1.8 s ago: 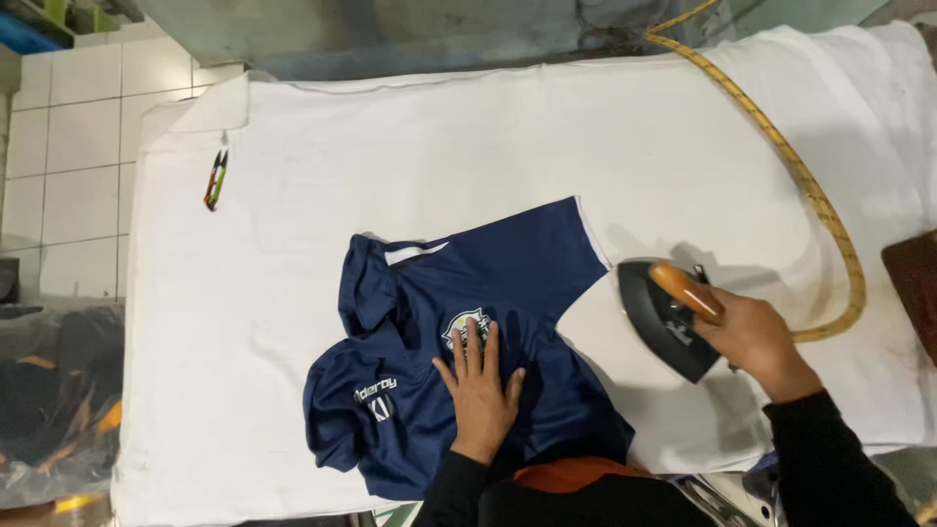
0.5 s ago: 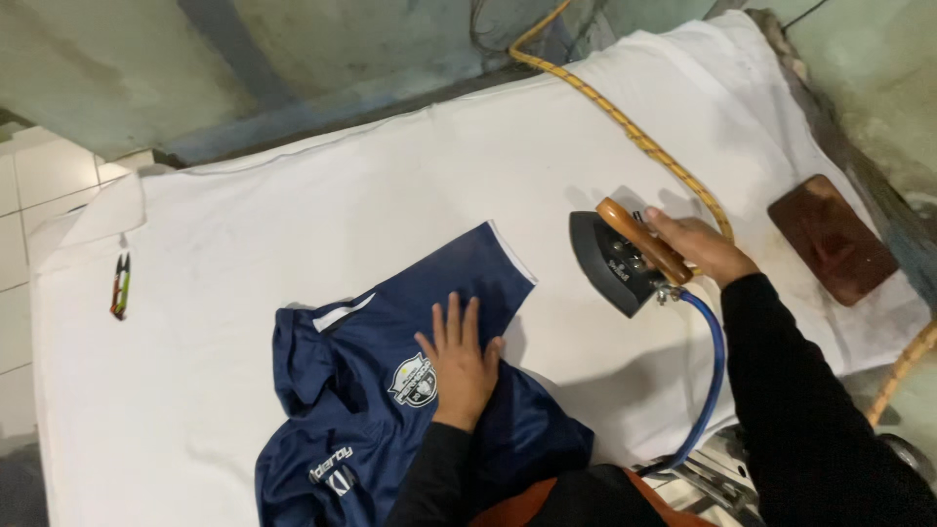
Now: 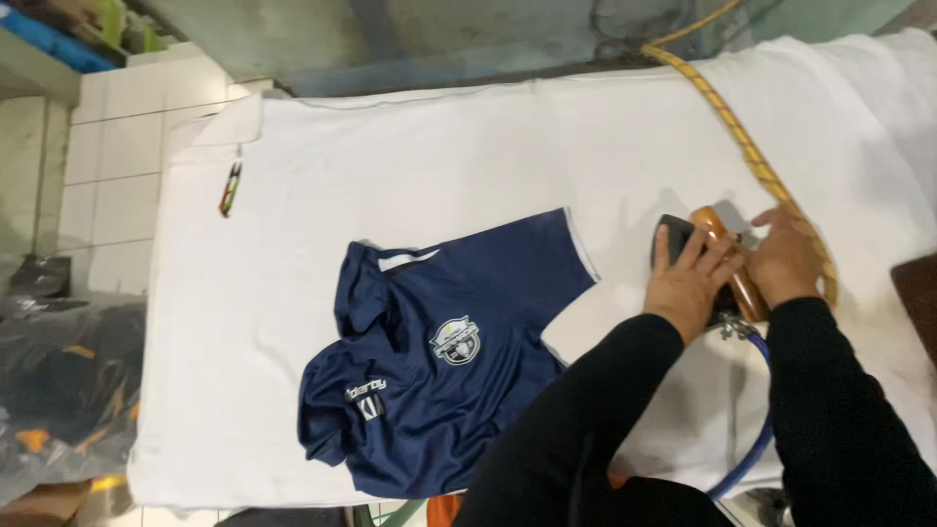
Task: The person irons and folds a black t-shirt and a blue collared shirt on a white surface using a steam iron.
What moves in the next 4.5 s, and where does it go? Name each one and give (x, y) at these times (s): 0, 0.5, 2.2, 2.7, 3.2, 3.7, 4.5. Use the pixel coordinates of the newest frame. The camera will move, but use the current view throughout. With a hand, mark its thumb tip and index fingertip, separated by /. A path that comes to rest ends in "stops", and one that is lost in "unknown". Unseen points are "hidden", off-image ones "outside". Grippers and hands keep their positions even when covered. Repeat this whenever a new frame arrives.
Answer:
navy blue polo shirt: (439, 359) (454, 371) (397, 248) (373, 248) (377, 257) (363, 254) (374, 253)
left hand: (711, 303)/(748, 266) (345, 409)/(312, 384) (149, 229)/(125, 205) (272, 411)/(257, 401) (406, 325)/(425, 310) (428, 289)/(430, 274) (530, 275)/(525, 269)
right hand: (757, 261)/(761, 239) (677, 259)/(680, 245) (665, 189)/(647, 181) (628, 289)/(593, 281) (532, 312)/(545, 315) (514, 278)/(520, 280) (565, 349)/(572, 344)

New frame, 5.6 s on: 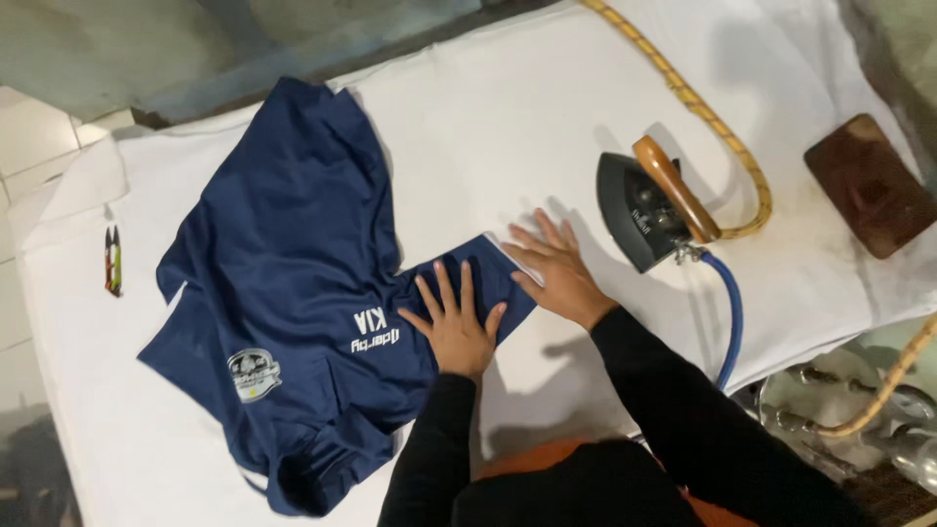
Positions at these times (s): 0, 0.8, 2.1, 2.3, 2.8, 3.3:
navy blue polo shirt: (307, 293) (307, 312) stops
steam iron with wooden handle: (650, 206) (618, 241) (641, 258) (643, 261) (642, 237) (724, 208)
left hand: (508, 319)/(470, 279) (441, 452)/(405, 433) (566, 356)/(550, 307) (667, 312)/(674, 248) (651, 323)/(636, 264) (454, 413)/(443, 404)
right hand: (521, 285)/(507, 254) (635, 270)/(619, 229) (675, 245)/(666, 246) (673, 242)/(674, 213) (683, 215)/(682, 199) (580, 265)/(573, 258)

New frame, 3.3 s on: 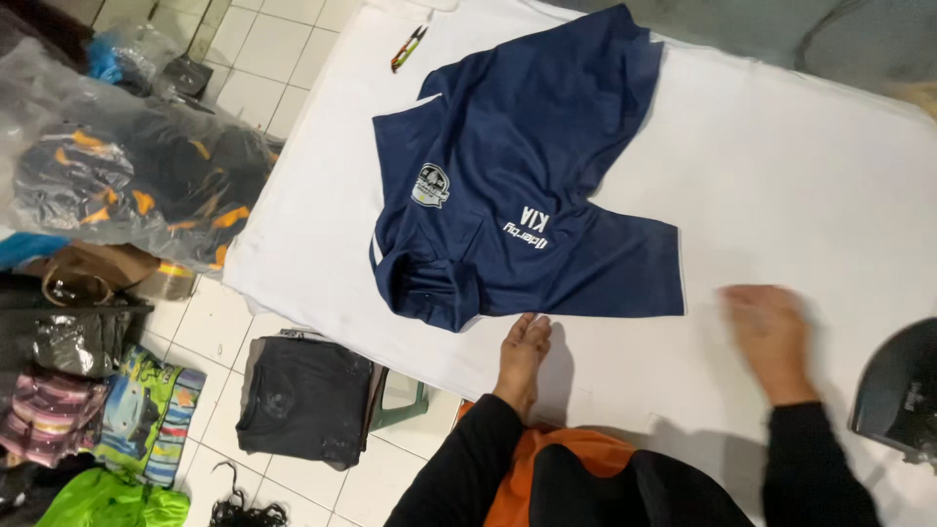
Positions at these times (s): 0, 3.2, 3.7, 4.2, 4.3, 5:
navy blue polo shirt: (520, 168) (832, 315) (647, 238) (630, 250) (635, 265) (630, 264)
left hand: (545, 330)/(536, 322) (692, 23)/(696, 32) (485, 116)/(476, 82) (449, 309)/(435, 307) (434, 322)/(423, 321) (434, 237)/(426, 242)
right hand: (748, 314)/(747, 304) (659, 414)/(662, 400) (597, 307)/(600, 291) (727, 423)/(744, 425) (750, 447)/(770, 447) (572, 236)/(565, 228)

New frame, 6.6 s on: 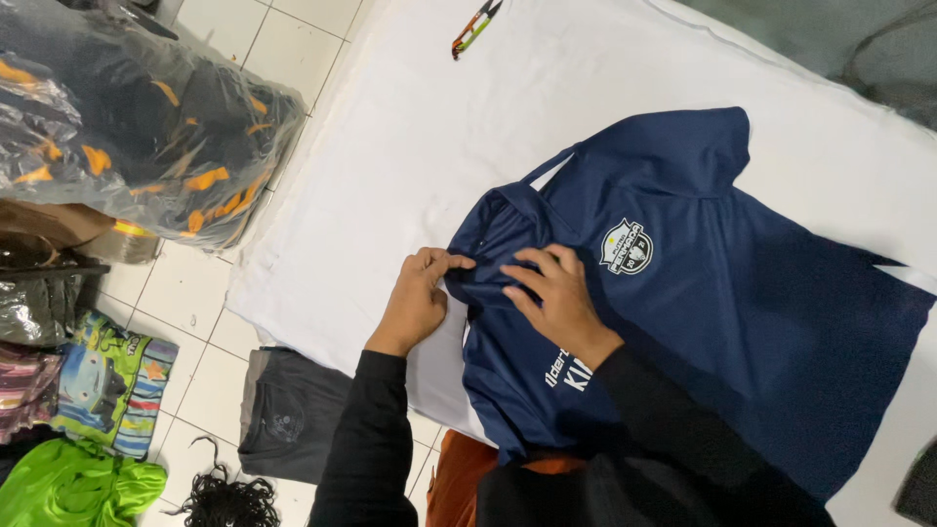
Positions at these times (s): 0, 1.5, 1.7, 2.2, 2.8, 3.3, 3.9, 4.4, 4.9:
navy blue polo shirt: (695, 315) (726, 377) (801, 417) (932, 267) outside (785, 328) (720, 302) (739, 356) (768, 363)
left hand: (443, 299)/(471, 274) (483, 378)/(479, 393) (523, 384)/(532, 384) unknown
right hand: (515, 297)/(510, 284) (777, 195)/(760, 182) outside outside outside (600, 374)/(597, 333) (836, 496)/(857, 510) outside (657, 297)/(661, 285)

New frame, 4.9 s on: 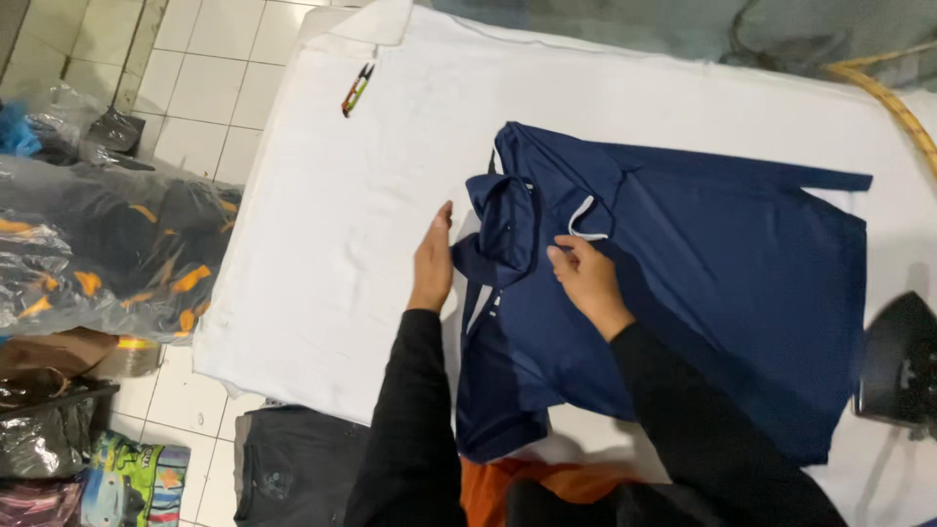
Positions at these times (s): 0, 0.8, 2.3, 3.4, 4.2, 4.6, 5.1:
navy blue polo shirt: (666, 293) (643, 285) (636, 262) (630, 256) (649, 248) (659, 259) (659, 259)
left hand: (436, 227)/(448, 214) (412, 188)/(468, 206) (514, 132)/(501, 125) (526, 103)/(511, 100) (627, 104)/(628, 99) (664, 191)/(670, 152) (604, 371)/(590, 320)
right hand: (556, 261)/(561, 251) (499, 270)/(497, 233) (901, 222)/(906, 212) (867, 171)/(869, 192) (808, 186)/(839, 158) (808, 204)/(839, 174) (755, 367)/(790, 338)

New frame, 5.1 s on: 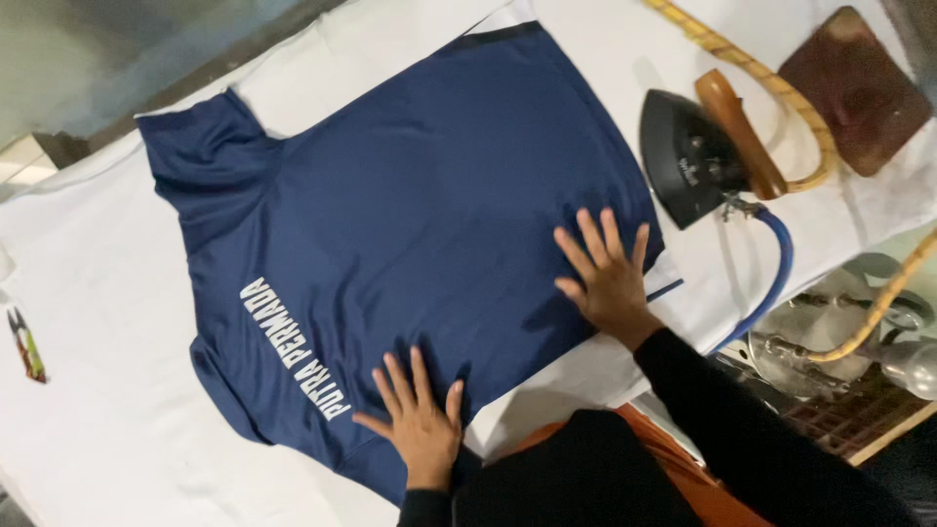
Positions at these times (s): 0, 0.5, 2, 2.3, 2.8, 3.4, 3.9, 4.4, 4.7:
navy blue polo shirt: (425, 249) (414, 254) (434, 221) (425, 240) (418, 255) stops
steam iron with wooden handle: (703, 152) (703, 152) (703, 152) (703, 152) (703, 152) (703, 152) (688, 160) (532, 148) (512, 65)
left hand: (458, 389)/(411, 360) (479, 446)/(436, 409) (197, 358)/(204, 355) (198, 355)/(215, 354) (200, 354)/(167, 349) (366, 314)/(316, 289) (421, 302)/(375, 272) (418, 301)/(369, 271) (413, 298)/(368, 269)
right hand: (561, 279)/(566, 234) (672, 310)/(666, 306) (403, 339)/(388, 329) (408, 339)/(394, 321) (411, 340)/(397, 322) (435, 314)/(418, 304) (710, 173)/(729, 133) (557, 149)/(544, 93) (523, 60)/(520, 40)

